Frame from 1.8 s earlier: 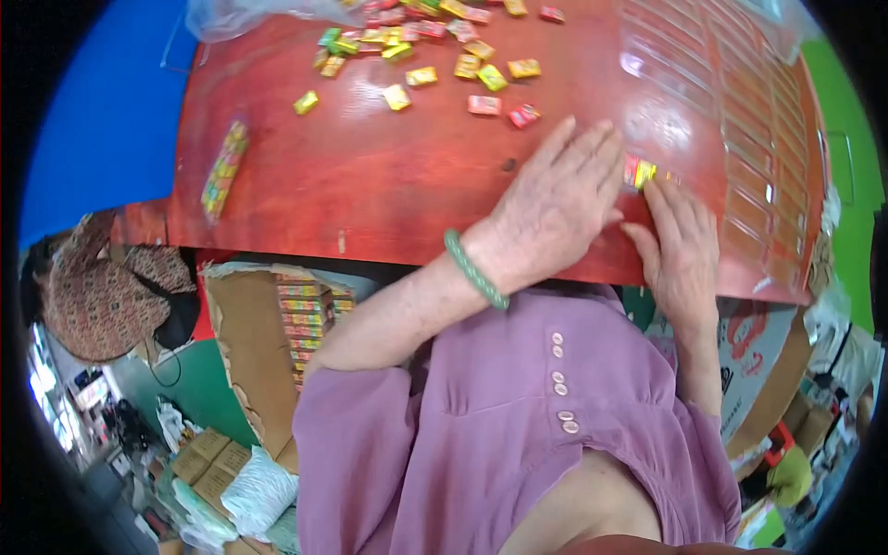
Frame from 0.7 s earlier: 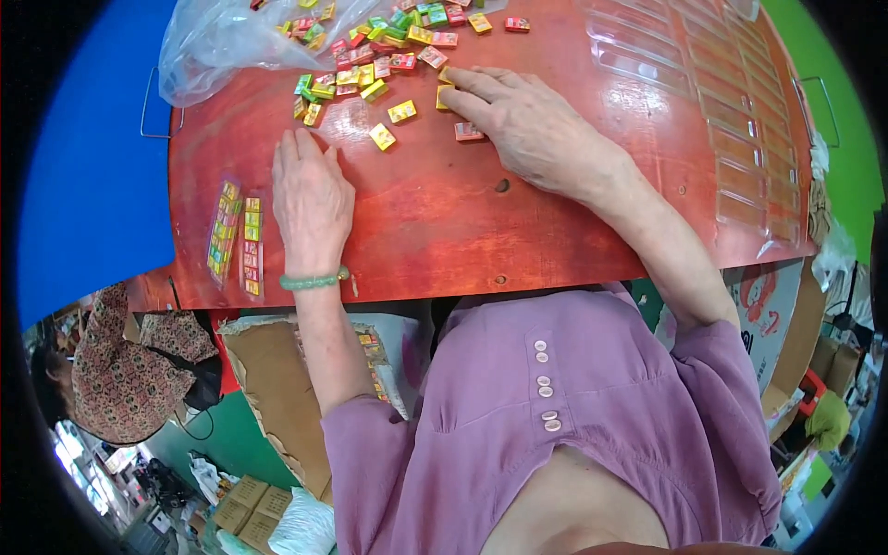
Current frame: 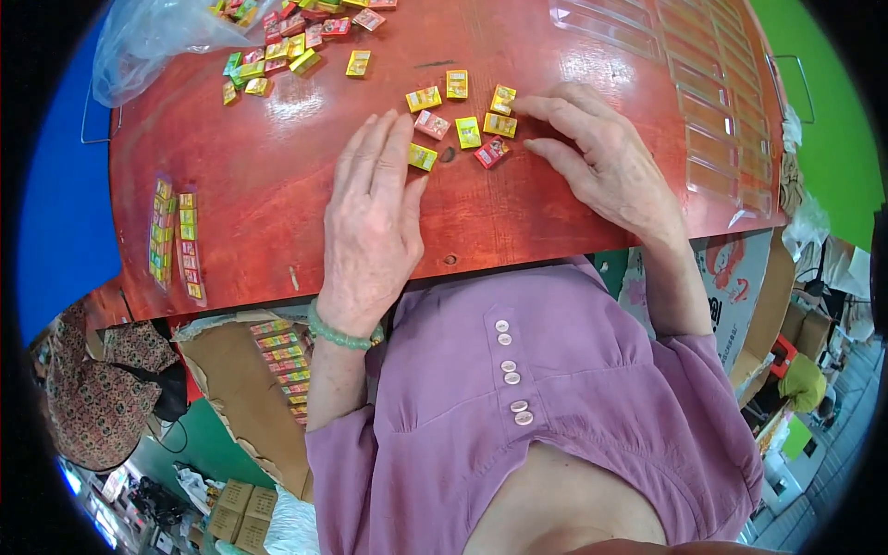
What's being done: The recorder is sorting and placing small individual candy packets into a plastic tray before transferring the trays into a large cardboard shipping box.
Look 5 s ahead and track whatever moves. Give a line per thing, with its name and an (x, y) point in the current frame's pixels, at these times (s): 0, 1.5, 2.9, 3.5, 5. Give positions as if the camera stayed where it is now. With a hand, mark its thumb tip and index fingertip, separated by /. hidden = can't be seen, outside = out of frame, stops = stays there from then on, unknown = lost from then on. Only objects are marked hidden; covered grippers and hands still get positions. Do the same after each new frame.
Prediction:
pink candy packet: (431, 125) (445, 116) (397, 99) hidden hidden
red candy packet: (491, 153) (491, 153) (500, 72) (499, 92) (481, 129)
yellow-green candy packet: (469, 132) (506, 145) (518, 69) hidden hidden
yellow candy packet: (499, 125) (527, 146) (538, 69) hidden hidden
yellow candy packet: (422, 157) (431, 129) (387, 112) hidden hidden
yellow candy packet: (423, 99) (423, 99) (423, 99) (431, 114) (453, 128)
yellow candy packet: (502, 99) (480, 79) (480, 79) (480, 92) (466, 130)
left hand: (410, 182)/(413, 115) (445, 139)/(430, 104) (410, 105)/(398, 66) (437, 141)/(417, 132) (437, 156)/(434, 120)
right hand: (542, 140)/(519, 103) (514, 159)/(511, 128) (499, 85)/(489, 49) (494, 108)/(491, 75) (482, 145)/(483, 112)

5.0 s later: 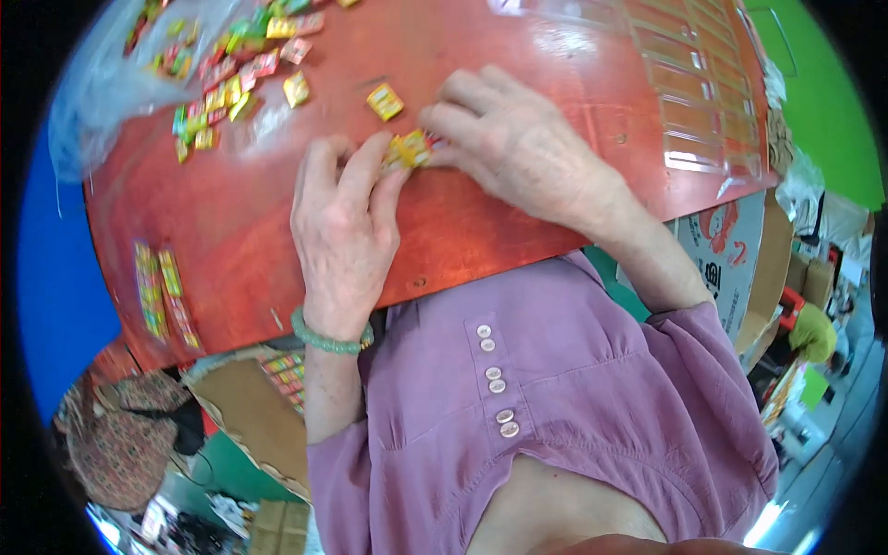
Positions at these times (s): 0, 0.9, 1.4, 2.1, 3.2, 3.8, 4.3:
stack of filled clear candy trays: (150, 291) (150, 291) (150, 291) (150, 291) (150, 291) (150, 291) (161, 261)
clear plastic candy tray: hidden outside outside (582, 14) (217, 253) (208, 289) (208, 289)
red candy packet: (433, 139) (558, 7) (560, 12) (570, 27) hidden (203, 274) (203, 274)
yellow-green candy packet: hidden hidden (573, 15) (584, 27) (220, 235) (200, 258) (200, 258)
yellow candy packet: hidden hidden hidden (599, 28) (219, 217) (197, 244) (197, 244)
yellow candy packet: (397, 150) (522, 2) (517, 9) (529, 26) hidden hidden hidden
yellow candy packet: (416, 144) (542, 4) (541, 10) (552, 25) hidden hidden hidden
left hand: (391, 177)/(381, 141) (527, 9)/outside (511, 22)/outside (494, 63)/(496, 24) (247, 279)/(215, 269) (180, 334)/(152, 339) (181, 311)/(149, 310)
right hand: (435, 157)/(430, 123) (549, 16)/outside (559, 31)/(570, 3) (574, 75)/(585, 36) (489, 159)/(461, 123) (447, 141)/(420, 117) (160, 242)/(130, 216)

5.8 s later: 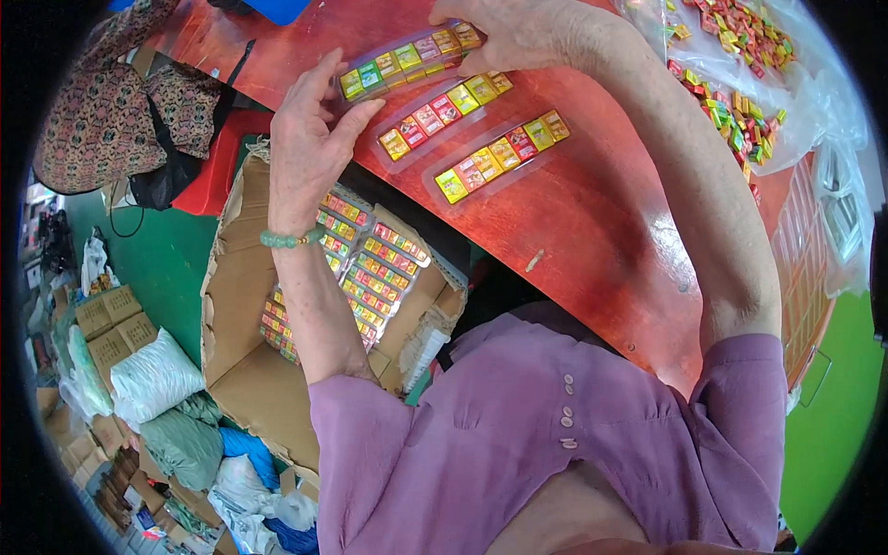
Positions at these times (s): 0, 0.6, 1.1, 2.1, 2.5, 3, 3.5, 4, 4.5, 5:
stack of filled clear candy trays: (409, 61) (400, 51) (435, 100) (494, 139) (514, 137) (544, 176) (414, 319) (272, 359) (283, 342) (289, 331)
clear plastic candy tray: (502, 155) (502, 155) (502, 155) (507, 166) (522, 164) (467, 267) (420, 354) hidden hidden hidden
left hand: (369, 99)/(337, 54) (364, 91)/(342, 48) (408, 146)/(375, 83) (467, 200)/(444, 117) (479, 191)/(469, 145) (551, 263)/(490, 227) (411, 358)/(405, 327) (280, 362)/(283, 346) (289, 339)/(292, 337) (293, 333)/(298, 333)
right hand: (471, 70)/(448, 27) (425, 27)/(435, 4) (485, 82)/(492, 65) (542, 137)/(516, 79) (565, 142)/(527, 107) (587, 182)/(541, 158) (434, 291)/(382, 306) (364, 228)/(256, 246) (503, 111)/(458, 73) (506, 103)/(475, 78)

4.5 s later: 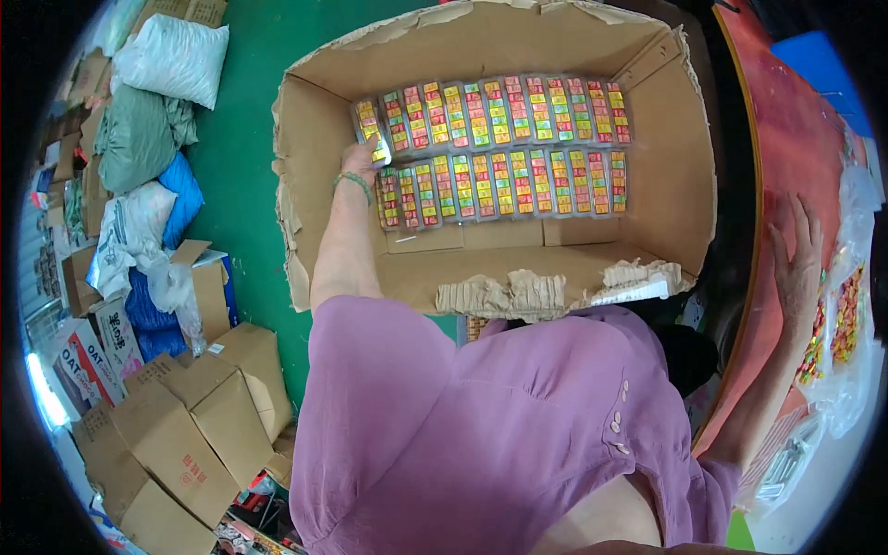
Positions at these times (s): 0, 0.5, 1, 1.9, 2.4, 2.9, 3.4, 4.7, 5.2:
left hand: (376, 133)/(377, 135) (383, 133)/(381, 138) (381, 137)/(368, 146) (384, 153)/(357, 129) (381, 165)/(370, 121) (396, 135)/(391, 109) (373, 67)/(341, 55) (792, 342)/(816, 330) (778, 345)/(794, 338)
right hand: (780, 228)/(790, 193) (781, 226)/(781, 198) (776, 224)/(779, 196) (778, 224)/(779, 195) (778, 226)/(780, 197) (741, 213)/(752, 189) (768, 364)/(787, 362) (768, 407)/(774, 415) (784, 345)/(798, 342)

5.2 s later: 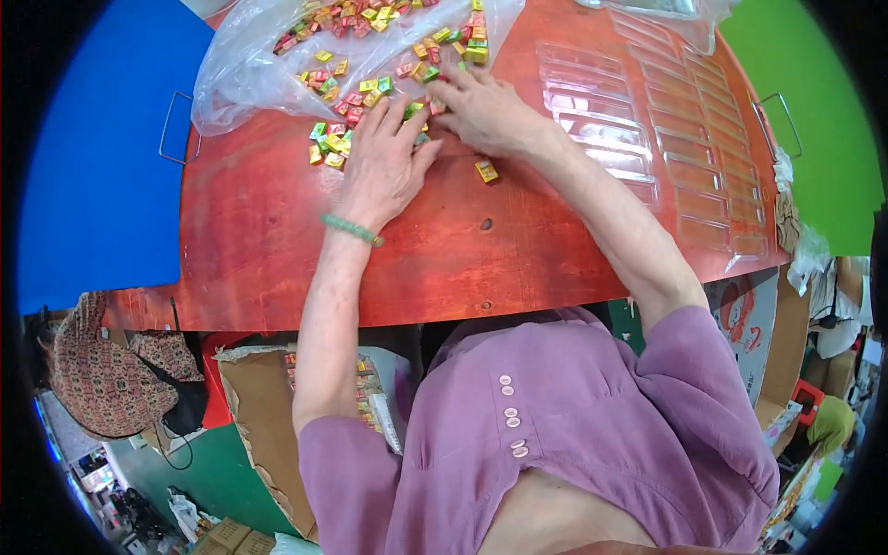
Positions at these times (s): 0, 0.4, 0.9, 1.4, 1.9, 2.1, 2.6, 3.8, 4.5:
orange-yellow candy packet: (487, 171) (483, 177) (494, 211) (493, 220) (476, 212) (459, 209) (465, 201) hidden hidden
green candy packet: hidden hidden (413, 204) (413, 204) (413, 204) (413, 204) (413, 204) (413, 204) (403, 252)
red candy packet: hidden hidden (397, 200) (397, 200) (403, 214) (409, 234) (385, 249) (388, 237) hidden
yellow candy packet: hidden hidden (378, 204) (391, 203) (389, 223) (396, 241) (370, 266) (384, 246) hidden
yellow candy packet: hidden hidden (427, 195) (427, 195) (427, 195) (427, 195) (448, 227) (449, 240) (456, 236)
red candy packet: hidden hidden hidden (513, 225) (502, 215) (498, 210) (486, 200) hidden hidden
left hand: (433, 143)/(420, 110) (415, 216)/(410, 178) (381, 233)/(364, 192) (395, 240)/(388, 197) (400, 230)/(391, 204) (409, 248)/(398, 230) (383, 270)/(374, 242) (396, 250)/(392, 223) (401, 266)/(412, 237)
right hand: (439, 116)/(433, 84) (480, 186)/(466, 151) (504, 224)/(491, 188) (509, 241)/(486, 208) (482, 219)/(469, 198) (465, 212)/(448, 188) (491, 216)/(451, 208) (472, 244)/(456, 225) (476, 244)/(464, 221)

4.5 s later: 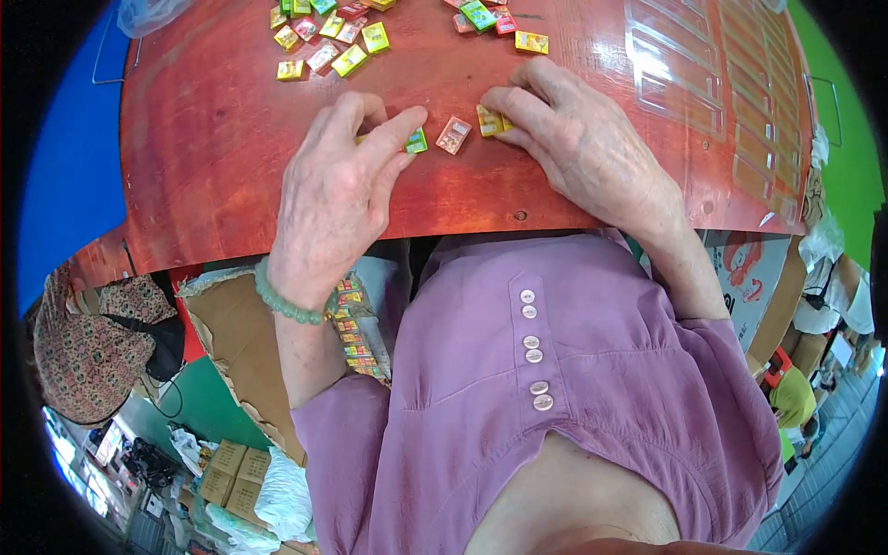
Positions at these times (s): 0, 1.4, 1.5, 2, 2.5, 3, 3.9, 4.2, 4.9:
clear plastic candy tray: (680, 111) (680, 111) (680, 111) (680, 111) (680, 111) (680, 111) (680, 111) (684, 101) (637, 140)
orange-yellow candy packet: hidden (516, 111) (521, 111) (528, 104) (514, 108) (589, 102) (696, 108) (699, 109) (660, 140)
green candy packet: (415, 140) (453, 117) (462, 114) (475, 107) (468, 114) (501, 145) (691, 100) (696, 102) (642, 141)
pink candy packet: (454, 135) (473, 122) (479, 120) (489, 111) (476, 112) (473, 135) (673, 97) (676, 100) (631, 139)
red candy packet: hidden (429, 128) (437, 125) (452, 117) (443, 120) (462, 149) (666, 91) (668, 92) (611, 138)
yellow candy packet: hidden (408, 143) (414, 140) (428, 128) (415, 127) hidden hidden hidden hidden
yellow candy packet: (490, 121) (495, 111) (502, 109) (512, 103) (502, 108) (586, 101) (704, 108) (708, 110) (663, 142)
red candy packet: hidden (537, 106) (541, 106) (547, 101) hidden hidden (706, 114) (712, 112) (675, 139)
left hand: (400, 157)/(419, 117) (432, 169)/(422, 84) (434, 165)/(425, 90) (444, 140)/(444, 101) (440, 146)/(433, 99) (439, 150)/(443, 115) (643, 106)/(658, 71) (623, 121)/(641, 74) (576, 169)/(589, 121)
right hand: (506, 132)/(493, 101) (526, 140)/(507, 74) (535, 134)/(517, 79) (537, 117)/(527, 87) (488, 129)/(485, 88) (478, 146)/(491, 113) (676, 118)/(696, 87) (681, 140)/(702, 116) (647, 179)/(664, 153)

